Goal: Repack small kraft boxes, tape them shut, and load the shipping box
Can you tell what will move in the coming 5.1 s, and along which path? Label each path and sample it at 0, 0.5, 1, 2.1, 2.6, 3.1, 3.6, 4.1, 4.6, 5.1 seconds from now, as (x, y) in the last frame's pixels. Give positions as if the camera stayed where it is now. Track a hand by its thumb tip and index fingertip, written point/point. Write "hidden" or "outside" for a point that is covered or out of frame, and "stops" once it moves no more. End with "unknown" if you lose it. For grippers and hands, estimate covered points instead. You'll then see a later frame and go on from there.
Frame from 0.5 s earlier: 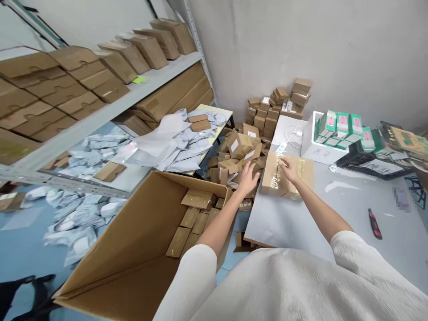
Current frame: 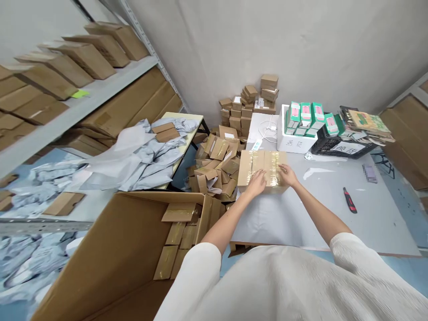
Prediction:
small taped kraft box: (275, 169) (274, 168) (290, 175) (315, 187) (317, 184) (315, 195) (316, 195) (318, 179) (316, 184) (318, 183)
left hand: (265, 180)/(267, 172) (282, 190)/(279, 176) (294, 196)/(294, 182) (301, 184)/(296, 171) (303, 176)/(294, 171) (304, 189)/(296, 176) (305, 185)/(298, 178) (304, 179)/(302, 180) (303, 181)/(299, 172) (305, 180)/(301, 166)
right hand: (278, 170)/(277, 166) (291, 169)/(288, 166) (295, 165)/(292, 157) (327, 183)/(327, 180) (336, 179)/(332, 178) (330, 189)/(328, 176) (329, 186)/(327, 178) (335, 181)/(335, 175) (332, 185)/(334, 174) unknown

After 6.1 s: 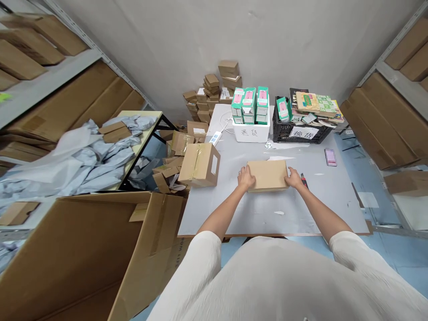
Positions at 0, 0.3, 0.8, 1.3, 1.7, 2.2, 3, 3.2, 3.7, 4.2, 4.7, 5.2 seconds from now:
small taped kraft box: (268, 175) (268, 176) (273, 164) (276, 173) (272, 172) (256, 171) (260, 171) (270, 171) (275, 169) (259, 169) (254, 169) (260, 175)
left hand: (253, 177)/(250, 166) (256, 173)/(252, 161) (260, 164)/(258, 158) (266, 175)/(268, 171) (272, 175)/(269, 171) (268, 167)/(268, 158) (248, 171)/(251, 161) (258, 170)/(261, 162) (274, 171)/(280, 164) (271, 167)/(265, 162) (237, 167)/(238, 160) (241, 176)/(242, 167)

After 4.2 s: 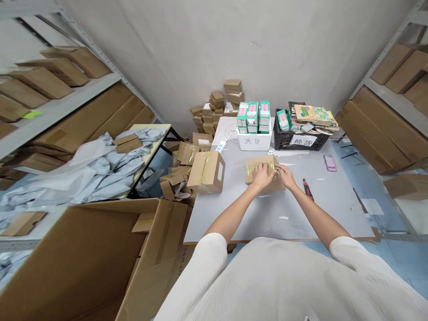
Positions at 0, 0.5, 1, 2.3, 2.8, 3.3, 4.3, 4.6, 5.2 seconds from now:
small taped kraft box: (263, 174) (258, 174) (264, 180) (269, 181) stops
red and black utility knife: (308, 189) (308, 189) (308, 189) (305, 188) (307, 181) (282, 170) (268, 176) stops
left hand: (274, 171)/(269, 167) (243, 172)/(243, 166) (245, 181)/(247, 172) (256, 185)/(250, 176) (256, 185)/(252, 175) (258, 183)/(255, 175) stops
right hand: (279, 169)/(273, 166) (273, 181)/(273, 177) (281, 181)/(280, 177) (303, 193)/(307, 191) (307, 185)/(306, 184) (283, 172)/(280, 171) (269, 178)/(268, 178) stops

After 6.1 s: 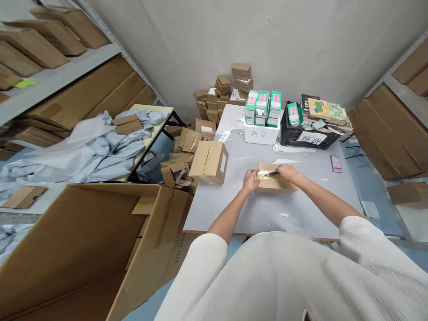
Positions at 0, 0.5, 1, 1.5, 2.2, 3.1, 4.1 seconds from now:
red and black utility knife: (274, 173) (275, 174) (275, 173) (288, 174) (297, 175) (303, 178) (303, 180)
left hand: (258, 180)/(259, 170) (265, 181)/(266, 168) (264, 182)/(266, 169) (264, 181)/(267, 172) (276, 190)/(277, 179) (276, 193)/(278, 180) unknown
right hand: (278, 174)/(277, 175) (280, 174)/(278, 175) (280, 175)/(279, 176) (291, 175)/(290, 175) (300, 177)/(299, 177) (307, 182)/(307, 182) (307, 183)/(306, 184)

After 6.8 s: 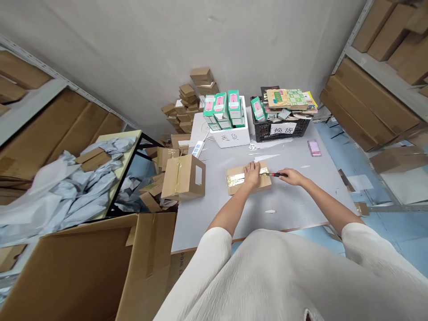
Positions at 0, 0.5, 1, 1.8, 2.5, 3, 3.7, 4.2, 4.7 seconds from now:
red and black utility knife: (279, 175) (277, 174) (276, 174) (275, 174) (277, 172) (277, 171) (264, 163) (262, 167) (261, 173)
left hand: (259, 174)/(260, 164) (259, 172)/(259, 163) (259, 173)/(258, 164) (259, 173)/(258, 165) (259, 173)/(259, 166) (258, 175)/(259, 168) (257, 191)/(254, 179) (245, 187)/(245, 181) (247, 179)/(245, 174)
right hand: (279, 177)/(276, 175) (278, 177)/(274, 172) (278, 177)/(275, 172) (278, 176)/(274, 171) (279, 175)/(276, 170) (281, 173)/(278, 167) (265, 166)/(263, 163) (263, 171)/(263, 169) (262, 177)/(263, 175)

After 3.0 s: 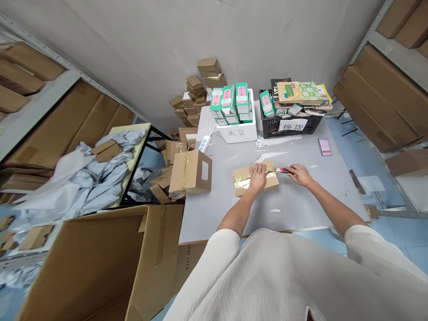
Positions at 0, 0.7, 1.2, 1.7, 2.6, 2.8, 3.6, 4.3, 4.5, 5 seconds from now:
small taped kraft box: (255, 178) (256, 179) (255, 176) (254, 175) (250, 177) (248, 179) stops
red and black utility knife: (284, 170) (272, 161) (269, 165) (268, 172) (269, 170) (267, 172) (278, 170) (278, 176) (276, 180) (278, 173)
left hand: (265, 173)/(266, 166) (263, 189)/(260, 177) (251, 185)/(251, 178) (254, 176)/(252, 172) (250, 194)/(258, 174) (255, 189)/(257, 174) (259, 193)/(260, 178) (258, 194)/(261, 180) (258, 193)/(261, 178) (253, 176)/(257, 172)
right hand: (289, 172)/(285, 166) (272, 165)/(270, 161) (270, 170)/(270, 168) (269, 176)/(269, 174) (270, 173)/(270, 172) (268, 176)/(269, 176) (278, 174)/(280, 174) (279, 178)/(278, 179) (277, 182)/(278, 182) (278, 175)/(279, 175)

